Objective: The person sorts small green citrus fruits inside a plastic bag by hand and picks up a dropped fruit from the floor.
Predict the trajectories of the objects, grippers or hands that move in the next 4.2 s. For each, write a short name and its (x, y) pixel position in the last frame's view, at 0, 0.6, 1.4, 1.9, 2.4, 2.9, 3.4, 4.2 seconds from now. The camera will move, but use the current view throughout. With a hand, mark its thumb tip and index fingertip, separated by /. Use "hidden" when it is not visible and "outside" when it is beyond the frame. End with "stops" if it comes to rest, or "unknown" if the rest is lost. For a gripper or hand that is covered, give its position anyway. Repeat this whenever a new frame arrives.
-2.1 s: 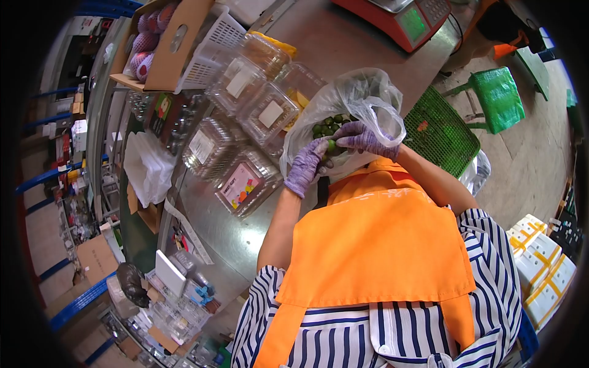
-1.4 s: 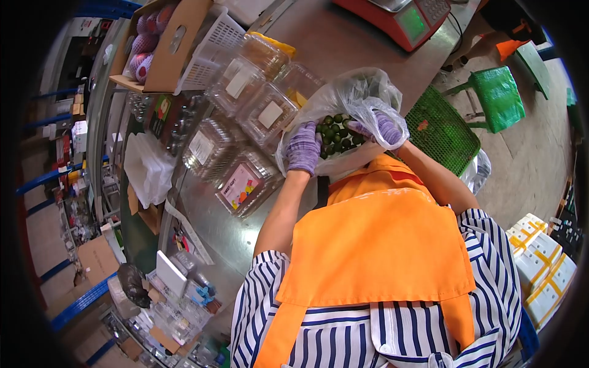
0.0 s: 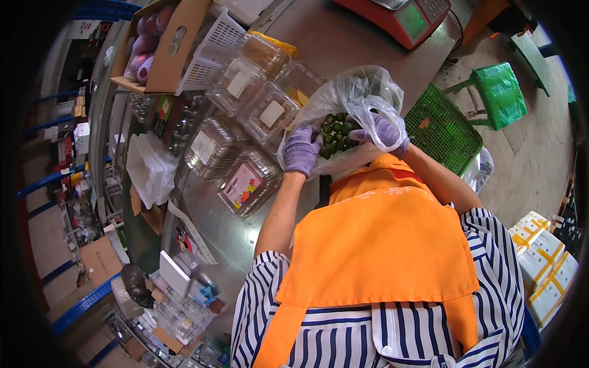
handful of small green citrus fruits: hidden (310, 137) (312, 145) (313, 150) (307, 145) (301, 141) (306, 144) (313, 149)
left hand: (318, 138)/(313, 129) (319, 135)/(314, 131) (333, 141)/(323, 136) (317, 130)/(323, 136) (332, 140)/(326, 130) (295, 124)/(306, 130) (319, 150)/(318, 137) (322, 151)/(321, 148)
right hand: (352, 137)/(350, 118) (355, 133)/(347, 122) (356, 118)/(350, 113) (338, 141)/(334, 126) (354, 128)/(354, 110) (349, 134)/(350, 121) (352, 138)/(350, 130) (352, 146)/(348, 139)

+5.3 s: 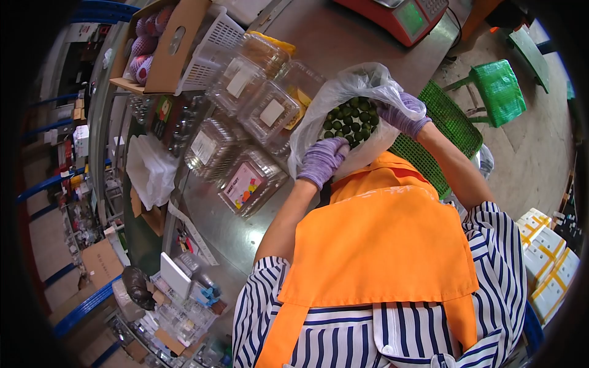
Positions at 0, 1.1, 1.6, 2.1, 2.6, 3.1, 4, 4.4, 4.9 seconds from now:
translucent plastic bag of green citrus: (350, 120) (354, 123) (354, 123) (354, 121) (355, 121) (353, 121) (389, 97) (389, 97) (362, 103)
handful of small green citrus fruits: hidden hidden hidden (325, 136) (324, 136) (324, 140) (342, 132) (346, 106) outside
left hand: (346, 149)/(344, 142) (350, 164)/(342, 160) (344, 126)/(332, 117) (322, 121)/(330, 120) (315, 122)/(328, 114) (318, 122)/(327, 118) (354, 127)/(350, 117) (358, 137)/(351, 121) (319, 137)/(311, 122)
right hand: (381, 104)/(378, 98) (386, 127)/(382, 122) (374, 118)/(371, 108) (362, 110)/(359, 106) (363, 107)/(352, 119) (354, 125)/(343, 112) (339, 119)/(330, 125) (359, 81)/(338, 88) outside

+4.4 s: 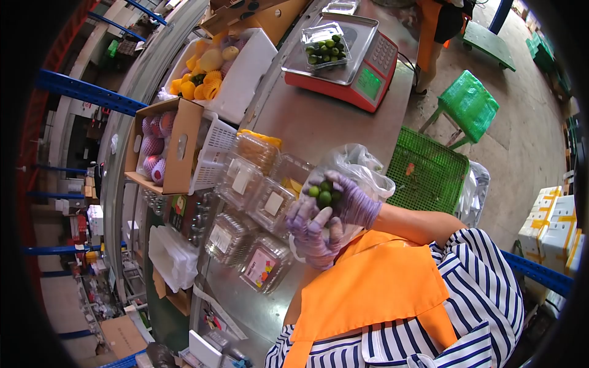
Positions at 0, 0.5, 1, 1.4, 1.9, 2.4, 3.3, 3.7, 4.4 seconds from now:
translucent plastic bag of green citrus: (352, 179) (333, 191) (324, 185) (316, 187) (326, 192) (341, 197) (343, 188) (343, 193) (331, 224)
handful of small green citrus fruits: (324, 194) (320, 48) hidden hidden hidden hidden hidden hidden hidden
left hand: (335, 218)/(326, 209) (309, 222)/(301, 213) (303, 213)/(295, 204) (299, 214)/(291, 206) (317, 215)/(318, 208) (327, 217)/(316, 205) (331, 176)/(323, 166) (332, 191)/(326, 176) (325, 206)/(321, 196)
right hand: (329, 171)/(315, 181) (318, 42)/(319, 32) (308, 56)/(307, 35) (247, 43)/(241, 31) (213, 162)/(212, 154) (380, 202)/(362, 190) (357, 155)/(357, 149) (355, 163)/(355, 158) (339, 187)/(336, 180)

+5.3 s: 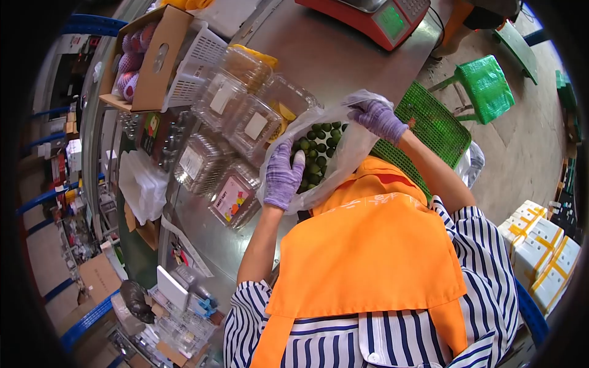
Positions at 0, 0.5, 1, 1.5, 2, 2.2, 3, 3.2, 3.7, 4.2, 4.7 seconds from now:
handful of small green citrus fruits: hidden hidden hidden (316, 133) (310, 135) (312, 143) (305, 142) (301, 142) (307, 147) (287, 146) hidden
left hand: (301, 153)/(294, 138) (322, 137)/(324, 129) (336, 141)/(337, 130) (311, 132)/(320, 132) (306, 134)/(310, 130) (310, 141)/(315, 135) (317, 145)/(311, 135) (313, 144)/(309, 136) (322, 154)/(311, 140) (300, 143)/(298, 143) (320, 153)/(322, 142)
right hand: (351, 115)/(346, 102) (343, 142)/(333, 135) (354, 123)/(349, 116) (350, 131)/(345, 128) (349, 124)/(341, 119) (343, 135)/(334, 120) (335, 137)/(329, 129) (337, 136)/(331, 124) (340, 133)/(331, 129) (346, 133)/(342, 130) (346, 146)/(342, 142)

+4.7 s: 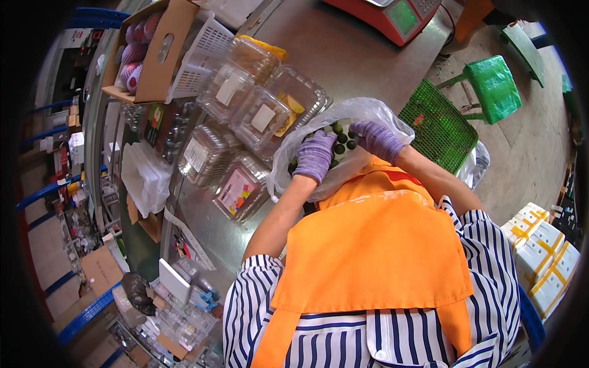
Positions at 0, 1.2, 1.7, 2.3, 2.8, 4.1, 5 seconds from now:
handful of small green citrus fruits: hidden (310, 156) (310, 148) (297, 147) (296, 149) (322, 144) (315, 147)
left hand: (328, 147)/(330, 136) (314, 141)/(319, 135) (305, 134)/(314, 127) (292, 132)/(296, 129) (308, 146)/(308, 142) (334, 150)/(328, 132) (306, 137)/(322, 127)
right hand: (355, 141)/(351, 137) (345, 131)/(334, 123) (344, 138)/(336, 130) (327, 147)/(320, 146) (338, 155)/(335, 143) (346, 143)/(336, 129) (350, 136)/(339, 132)

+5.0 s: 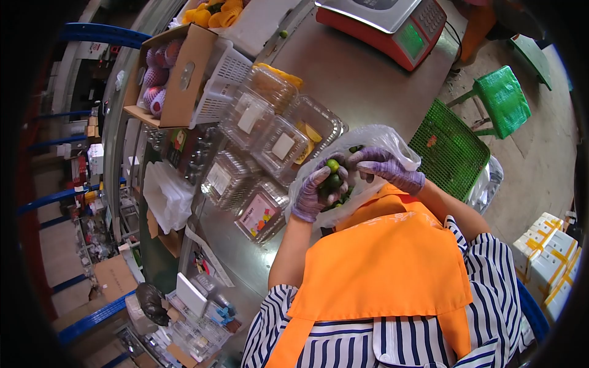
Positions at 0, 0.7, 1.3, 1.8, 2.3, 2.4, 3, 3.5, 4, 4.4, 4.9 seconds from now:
translucent plastic bag of green citrus: (352, 172) (350, 172) (352, 167) (348, 170) (342, 179) (342, 179) (342, 179) (342, 179) (342, 179) (342, 179) (350, 173)
clear plastic clamshell box with white label: (282, 147) (282, 147) (282, 147) (282, 147) (282, 147) (282, 147) (283, 148) (286, 150) (275, 147) (336, 43) (373, 6)
handful of small green citrus fruits: (331, 177) (280, 45) hidden hidden (234, 147) (256, 169) (269, 180) (270, 180) (256, 156) (327, 48) hidden
left hand: (323, 168)/(338, 158) (287, 46)/(283, 39) (284, 31)/(287, 31) outside (246, 145)/(241, 135) (265, 166)/(259, 158) (278, 177)/(274, 169) (280, 177)/(274, 169) (266, 152)/(252, 140) (308, 145)/(300, 131) (367, 169)/(370, 160)
right hand: (363, 167)/(353, 163) (375, 160)/(369, 159) (382, 151)/(373, 155) (377, 152)/(370, 154) (317, 147)/(307, 137) (307, 146)/(297, 129) (303, 145)/(295, 129) (303, 142)/(300, 126) (284, 143)/(274, 127) (362, 37)/(361, 26) (424, 24)/(422, 20)

